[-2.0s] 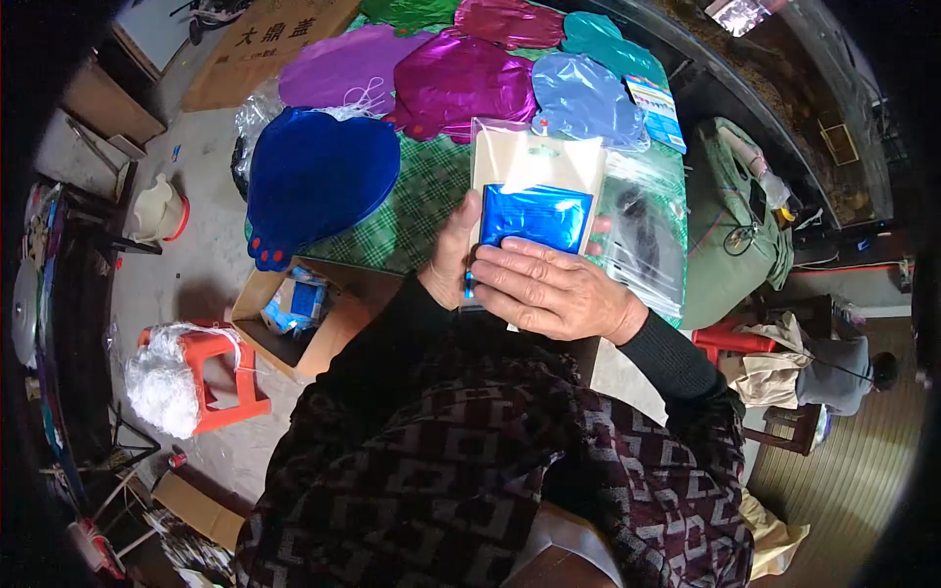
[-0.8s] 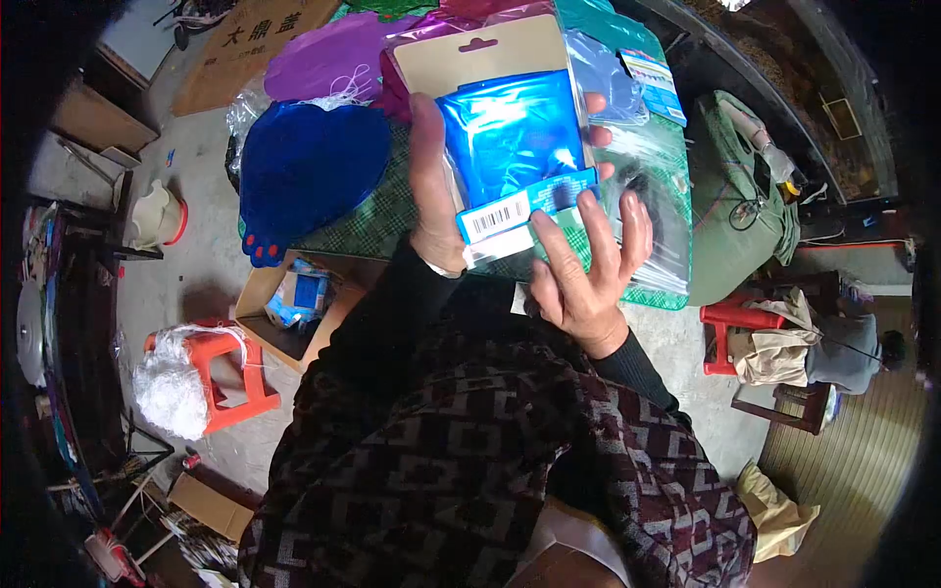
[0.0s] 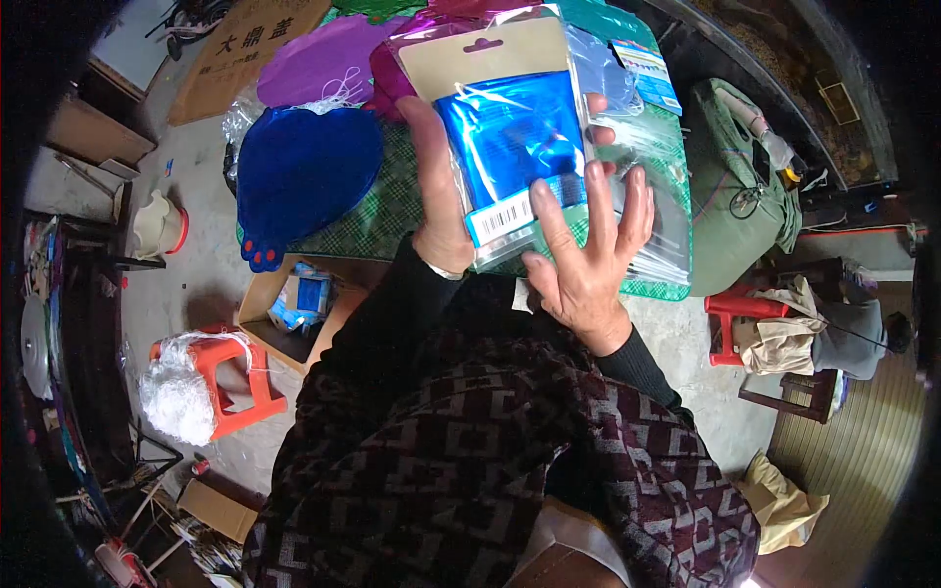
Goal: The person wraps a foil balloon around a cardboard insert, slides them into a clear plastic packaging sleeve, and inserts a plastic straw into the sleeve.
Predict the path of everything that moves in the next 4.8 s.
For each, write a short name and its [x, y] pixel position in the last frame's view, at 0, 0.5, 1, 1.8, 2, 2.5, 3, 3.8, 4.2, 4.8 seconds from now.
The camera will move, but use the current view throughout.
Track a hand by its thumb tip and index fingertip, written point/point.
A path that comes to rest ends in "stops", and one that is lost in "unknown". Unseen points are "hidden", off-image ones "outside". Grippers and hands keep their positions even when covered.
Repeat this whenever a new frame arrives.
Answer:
clear sleeve with blue foil balloon and cardboard insert: [504, 132] [523, 138] [513, 141] [517, 144] [501, 142] [484, 144] [480, 140] [531, 153] [555, 150] [580, 146]
left hand: [390, 107]/[563, 73] [399, 126]/[569, 84] [398, 121]/[552, 79] [458, 164]/[553, 108] [465, 174]/[546, 102] [469, 190]/[525, 98] [468, 205]/[505, 122] [495, 189]/[493, 140] [452, 159]/[436, 106] [485, 155]/[488, 104]
right hand: [518, 257]/[532, 188] [484, 279]/[493, 196] [513, 251]/[498, 203] [522, 247]/[504, 207] [518, 233]/[520, 188] [500, 252]/[527, 164] [512, 240]/[524, 165] [576, 208]/[611, 159] [593, 206]/[630, 156] [617, 207]/[650, 161]

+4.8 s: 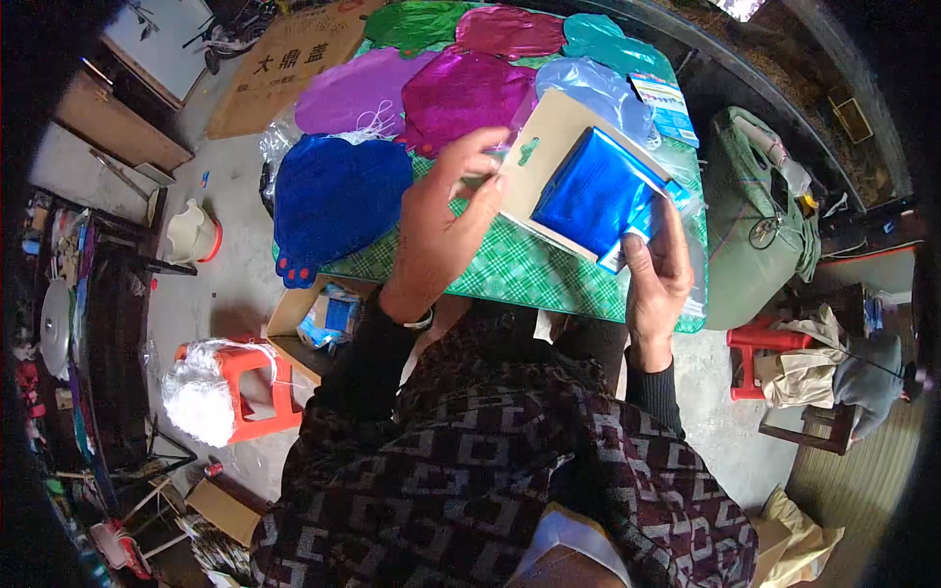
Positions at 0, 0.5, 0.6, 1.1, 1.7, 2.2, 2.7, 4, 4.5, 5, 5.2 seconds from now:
clear sleeve with blue foil balloon and cardboard insert: [588, 184] [592, 187] [592, 186] [591, 188] [597, 189] [600, 196] [601, 193] [582, 211] [595, 211] stops
left hand: [500, 193]/[503, 146] [502, 191]/[509, 145] [501, 190]/[511, 144] [512, 186]/[516, 155] [522, 185]/[537, 172] [504, 192]/[540, 181] [521, 199]/[552, 182] [543, 211]/[542, 217] [547, 213]/[545, 212] [554, 220]/[549, 219] [553, 223]/[549, 221]
right hand: [624, 241]/[657, 195] [630, 243]/[661, 197] [629, 244]/[660, 198] [623, 244]/[653, 198] [630, 242]/[655, 195] [638, 245]/[656, 199] [635, 247]/[650, 200] [627, 246]/[667, 198] [643, 247]/[698, 200] [645, 247]/[658, 218] [648, 246]/[657, 223]

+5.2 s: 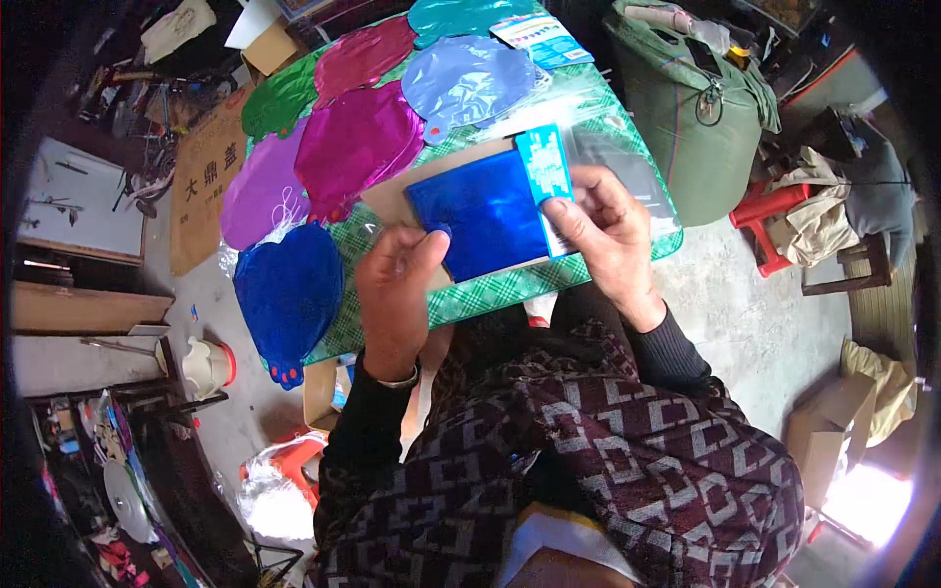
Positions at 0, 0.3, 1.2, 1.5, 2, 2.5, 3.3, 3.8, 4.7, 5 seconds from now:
clear sleeve with blue foil balloon and cardboard insert: [473, 210] [481, 208] [493, 205] [496, 207] [505, 205] [490, 198] [493, 193] [502, 192] [501, 203] [499, 204]
left hand: [439, 245]/[436, 245] [441, 240]/[439, 243] [454, 234]/[451, 235] [463, 234]/[458, 238] [478, 253]/[468, 246] [468, 247]/[460, 245] [453, 241]/[455, 241] [465, 238]/[468, 229] [421, 276]/[464, 230] [427, 241]/[471, 207]
right hand: [547, 214]/[547, 183] [553, 210]/[551, 191] [585, 203]/[576, 212] [587, 202]/[577, 211] [593, 188]/[586, 199] [571, 205]/[569, 215] [584, 194]/[568, 203] [596, 196]/[570, 195] [600, 190]/[580, 187] [591, 193]/[575, 188]

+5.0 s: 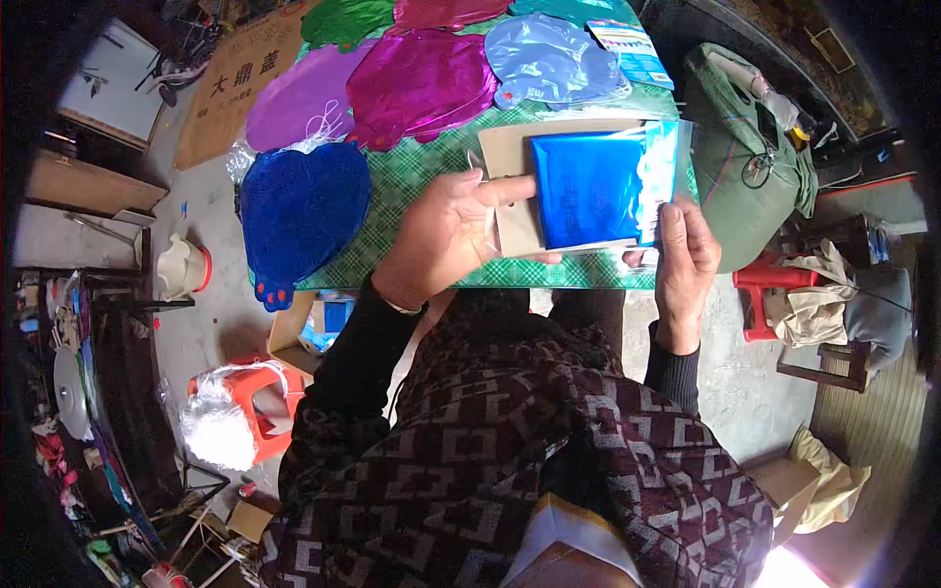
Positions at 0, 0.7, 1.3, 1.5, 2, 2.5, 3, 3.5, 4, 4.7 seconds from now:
clear sleeve with blue foil balloon and cardboard insert: [582, 187] [574, 193] [547, 203] [533, 208] [517, 218] [505, 224] [501, 219] [496, 225] [490, 222] [499, 218]
left hand: [512, 195]/[557, 178] [536, 212]/[540, 206] [520, 207]/[518, 211] [510, 210]/[505, 217] [493, 214]/[483, 226] [485, 219]/[462, 222] [457, 215]/[437, 220] [529, 245]/[535, 205] stops
right hand: [665, 210]/[649, 199] [650, 217]/[637, 212] [614, 230]/[604, 235] [592, 236]/[589, 246] [564, 247]/[567, 262] [550, 249]/[556, 267] [546, 244]/[550, 263] [540, 251]/[542, 269] [543, 255]/[546, 268] [698, 123]/[698, 112]

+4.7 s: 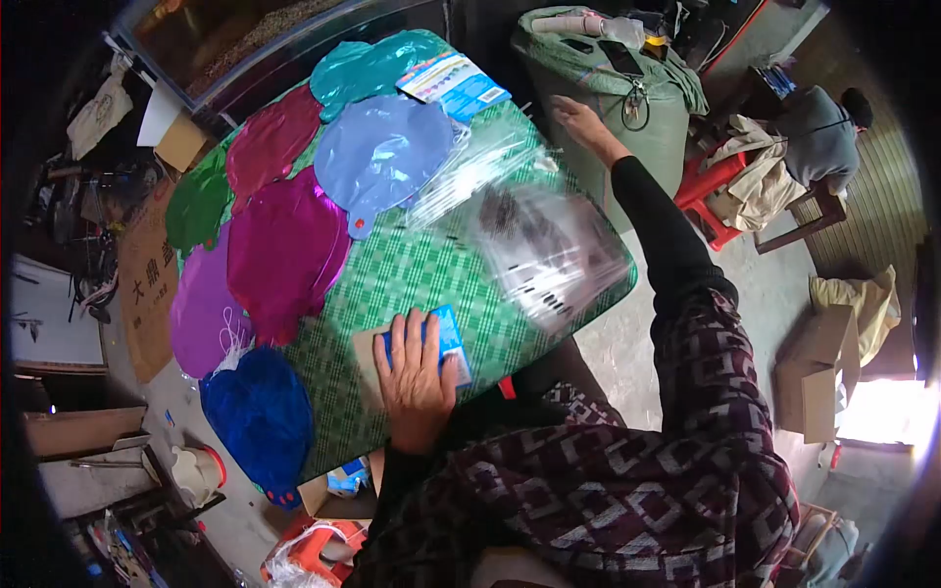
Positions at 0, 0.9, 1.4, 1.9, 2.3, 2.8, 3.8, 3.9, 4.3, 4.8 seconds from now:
clear sleeve with blue foil balloon and cardboard insert: [412, 357] [416, 357] [416, 359] [411, 361] [410, 365] [415, 371] [421, 384] [420, 384] [424, 393] [422, 399]
clear plastic straw: hidden [522, 109] [556, 99] [525, 338] [517, 340] [532, 310] [483, 369] [480, 371] [481, 374] [469, 389]
left hand: [452, 360]/[434, 319] [487, 385]/[436, 321] [473, 378]/[434, 321] [455, 370]/[423, 326] [458, 373]/[427, 336] [466, 385]/[438, 342] [483, 417]/[449, 378] [482, 417]/[450, 379] [484, 432]/[453, 390] [462, 430]/[436, 393]
right hand: [551, 112]/[545, 101] [522, 101]/[515, 103] [596, 100]/[593, 110] [531, 342]/[532, 335] [521, 351]/[514, 346] [527, 333]/[525, 319] [493, 407]/[487, 406] [491, 406]/[483, 406] [488, 416]/[480, 413] [479, 429]/[473, 422]

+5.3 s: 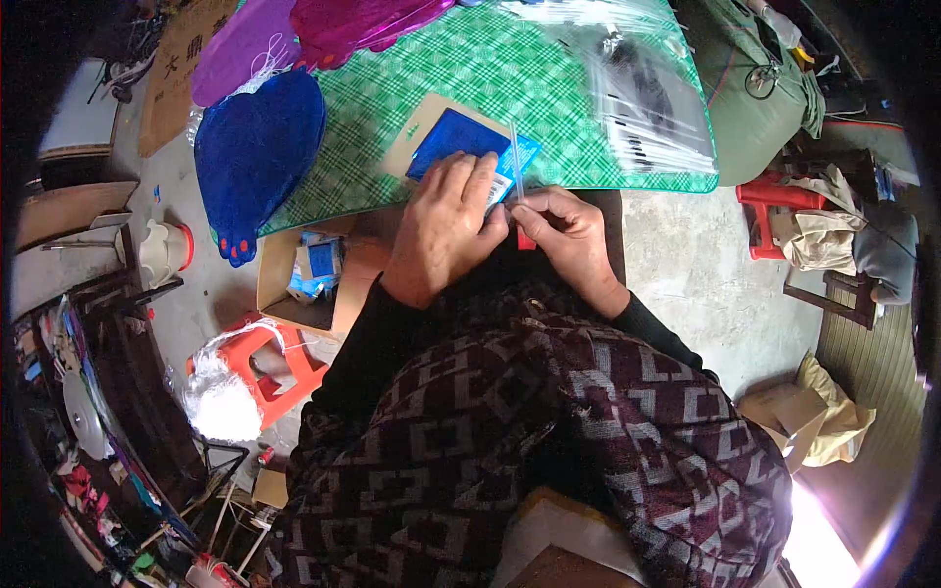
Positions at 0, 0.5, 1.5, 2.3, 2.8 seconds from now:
clear plastic straw: [518, 171] [561, 203] [547, 183] [543, 181] hidden
left hand: [494, 208]/[494, 157] [492, 213]/[493, 172] [502, 193]/[496, 154] [486, 186]/[483, 187] [489, 193]/[486, 166]
right hand: [517, 218]/[515, 210] [571, 232]/[564, 220] [570, 213]/[559, 185] [555, 195]/[563, 192] [562, 197]/[562, 177]

